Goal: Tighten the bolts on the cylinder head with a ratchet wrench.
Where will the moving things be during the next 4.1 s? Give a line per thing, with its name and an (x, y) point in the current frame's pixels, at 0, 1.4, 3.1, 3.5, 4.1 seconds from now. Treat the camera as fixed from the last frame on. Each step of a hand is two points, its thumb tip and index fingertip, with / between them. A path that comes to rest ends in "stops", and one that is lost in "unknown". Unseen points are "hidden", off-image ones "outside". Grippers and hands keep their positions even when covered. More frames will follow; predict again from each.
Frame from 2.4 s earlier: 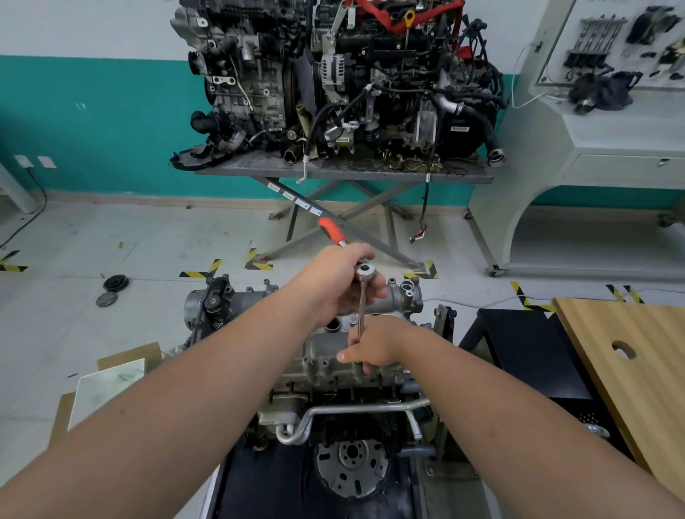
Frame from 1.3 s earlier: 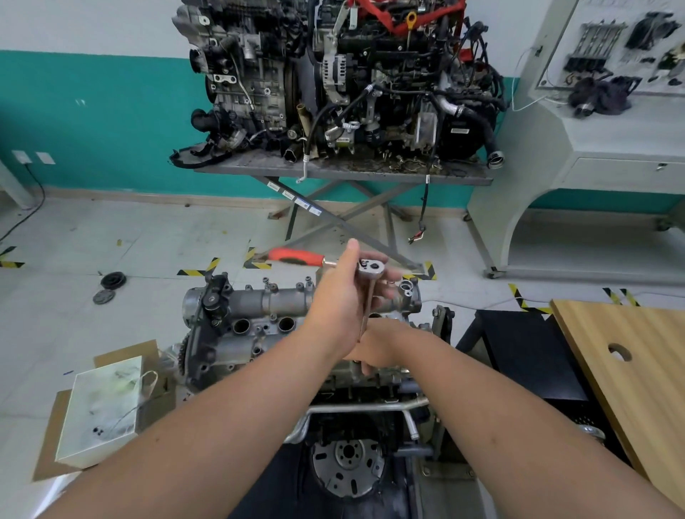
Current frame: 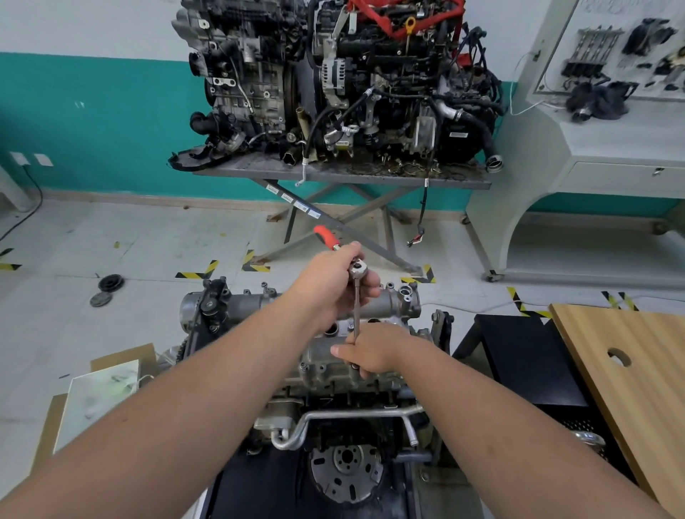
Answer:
red-handled ratchet wrench with extension bar: (340, 251) (351, 256) (375, 260) (412, 294) (330, 292)
left hand: (361, 247)/(365, 261) (373, 264)/(374, 275) (381, 273)/(381, 290) (418, 295)/(383, 292) (352, 259)/(370, 269)
right hand: (331, 346)/(355, 368) (340, 352)/(355, 370) (335, 354)/(355, 379) (352, 354)/(359, 375) (340, 358)/(355, 354)

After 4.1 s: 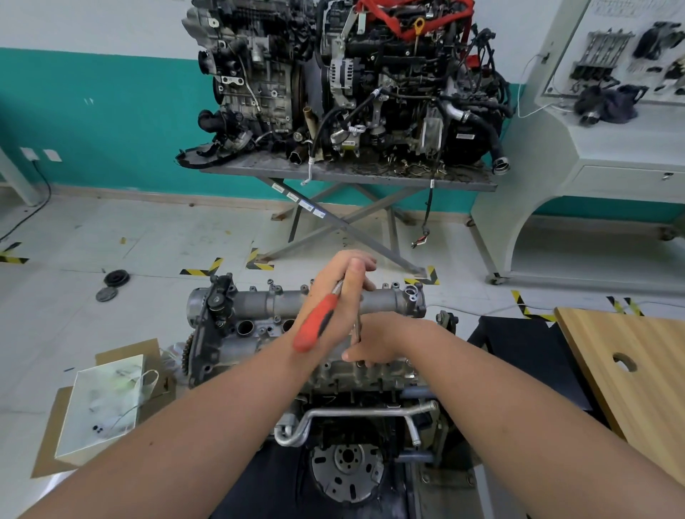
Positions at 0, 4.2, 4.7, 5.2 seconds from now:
red-handled ratchet wrench with extension bar: (337, 290) (358, 256) (399, 326) (341, 269)
left hand: (361, 256)/(377, 267) (373, 253)/(378, 274) (421, 323)/(387, 315) (373, 255)/(394, 274)
right hand: (345, 356)/(359, 353) (350, 350)/(369, 369) (349, 348)/(368, 376) (349, 352)/(363, 366)

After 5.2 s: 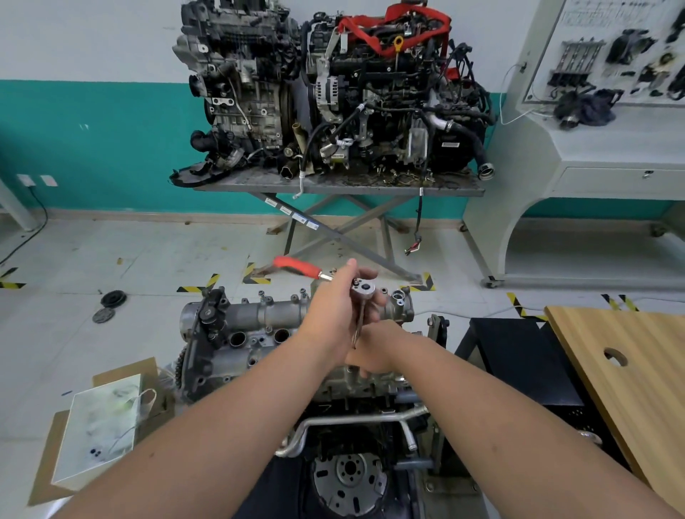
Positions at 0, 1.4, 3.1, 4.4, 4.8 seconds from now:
red-handled ratchet wrench with extension bar: (326, 276) (374, 267) (369, 269) (328, 288) (350, 266)
left hand: (354, 262)/(375, 278) (381, 279)/(381, 290) (378, 288)/(376, 301) (343, 263)/(381, 277) (364, 278)/(369, 290)

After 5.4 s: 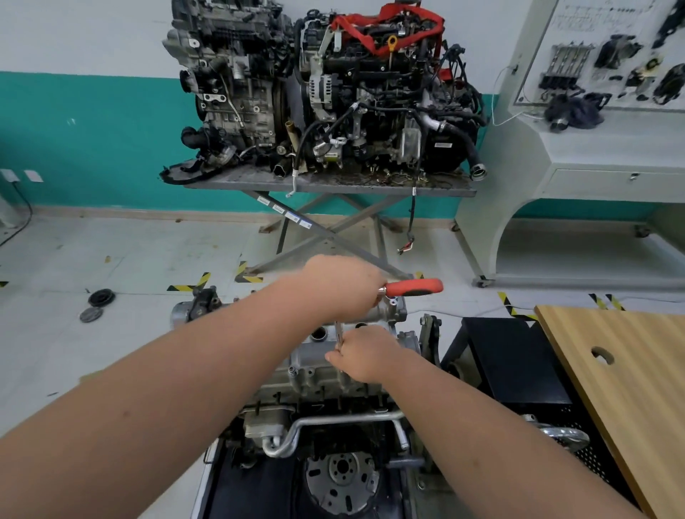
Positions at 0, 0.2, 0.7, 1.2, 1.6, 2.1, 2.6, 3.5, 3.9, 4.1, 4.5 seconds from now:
red-handled ratchet wrench with extension bar: (381, 290) (396, 307) (369, 263) (371, 265) (367, 266) (392, 312) (337, 308) (352, 261) (383, 317) (379, 317) (314, 289)
left hand: (364, 290)/(367, 298) (403, 309)/(385, 311) (373, 275)/(385, 273) (372, 287)/(382, 276) (356, 281)/(376, 265) (392, 312)/(367, 303) (356, 271)/(377, 285) (359, 264)/(361, 287) (389, 310)/(356, 311) (403, 306)/(359, 304) (330, 259)/(375, 273)
right hand: (330, 348)/(356, 361) (329, 352)/(350, 361) (330, 350)/(357, 368) (331, 350)/(356, 365) (332, 348)/(350, 361) (333, 350)/(357, 366) (341, 349)/(342, 347) (332, 347)/(356, 361) (333, 347)/(348, 356) unknown

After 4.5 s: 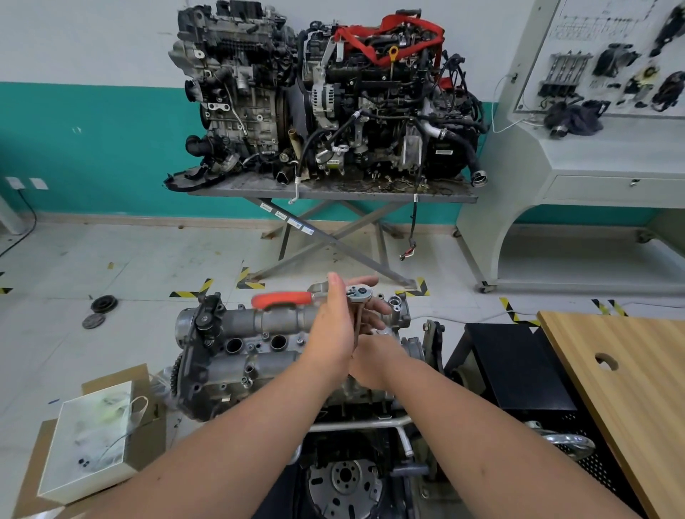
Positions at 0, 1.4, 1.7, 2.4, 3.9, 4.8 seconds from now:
red-handled ratchet wrench with extension bar: (319, 295) (396, 293) (378, 307) (320, 273) (315, 294) (382, 279)
left hand: (336, 266)/(380, 279) (399, 293)/(372, 297) (402, 309)/(366, 294) (345, 259)/(359, 281) (337, 270)/(376, 288) (385, 281)/(370, 300)

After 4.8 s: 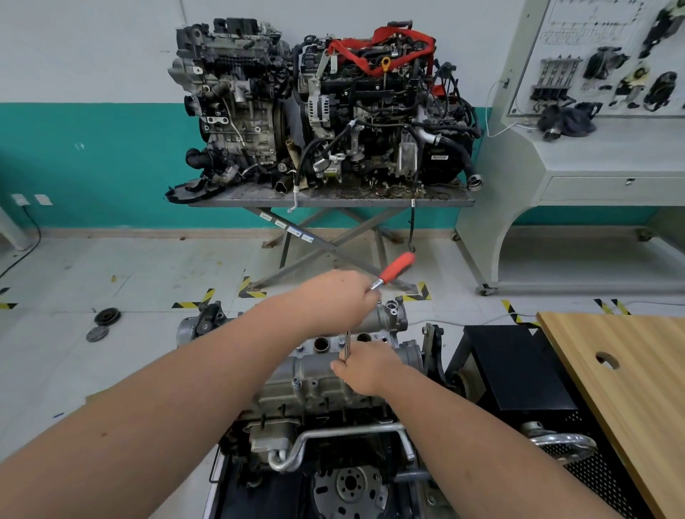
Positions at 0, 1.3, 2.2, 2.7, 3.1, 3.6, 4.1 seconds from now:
red-handled ratchet wrench with extension bar: (377, 284) (351, 282) (305, 300) (334, 277) (387, 300) (332, 321) (338, 279)
left hand: (378, 285)/(364, 304) (365, 289)/(365, 308) (320, 273)/(353, 276) (350, 277)/(357, 290) (383, 298)/(356, 302) (351, 298)/(349, 296) (351, 281)/(357, 296)
right hand: (335, 360)/(356, 372) (335, 360)/(353, 377) (339, 356)/(351, 369) (333, 358)/(352, 376) (333, 356)/(350, 372) (340, 358)/(345, 363) (332, 360)/(350, 375)

